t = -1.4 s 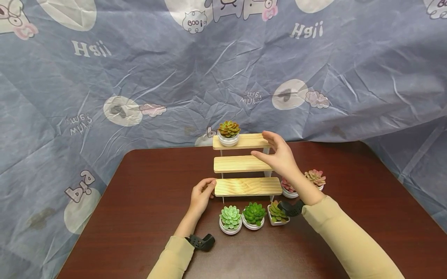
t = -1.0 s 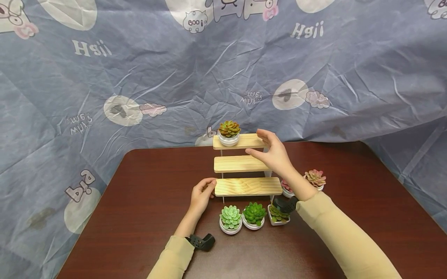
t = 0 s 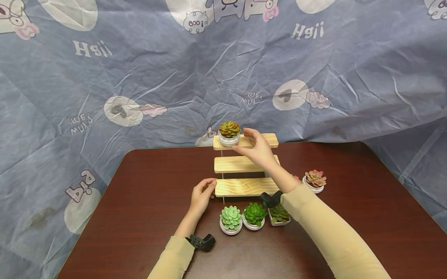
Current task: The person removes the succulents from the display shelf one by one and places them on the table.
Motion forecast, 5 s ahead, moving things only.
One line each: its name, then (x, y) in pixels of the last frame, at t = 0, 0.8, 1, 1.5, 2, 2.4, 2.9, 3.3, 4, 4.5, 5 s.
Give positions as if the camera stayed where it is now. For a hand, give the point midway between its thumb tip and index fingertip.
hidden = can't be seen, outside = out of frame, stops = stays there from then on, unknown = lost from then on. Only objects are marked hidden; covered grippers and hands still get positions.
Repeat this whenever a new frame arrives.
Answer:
green and orange succulent in round white pot: (230, 133) (230, 133) (230, 133) (231, 133) (238, 135) (246, 137) (255, 142) (262, 146) (275, 156) (282, 163) (288, 170)

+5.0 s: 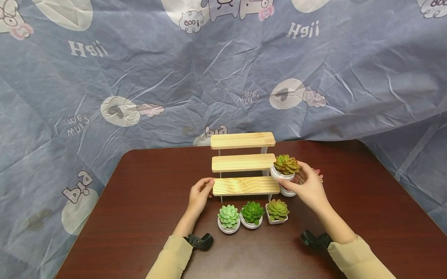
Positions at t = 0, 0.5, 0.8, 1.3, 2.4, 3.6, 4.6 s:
green and orange succulent in round white pot: (285, 168) (290, 174) (294, 177) (300, 182) (306, 195) (305, 205) (304, 207)
right hand: (290, 171) (296, 177) (300, 180) (306, 184) (312, 197) (311, 205) (310, 208)

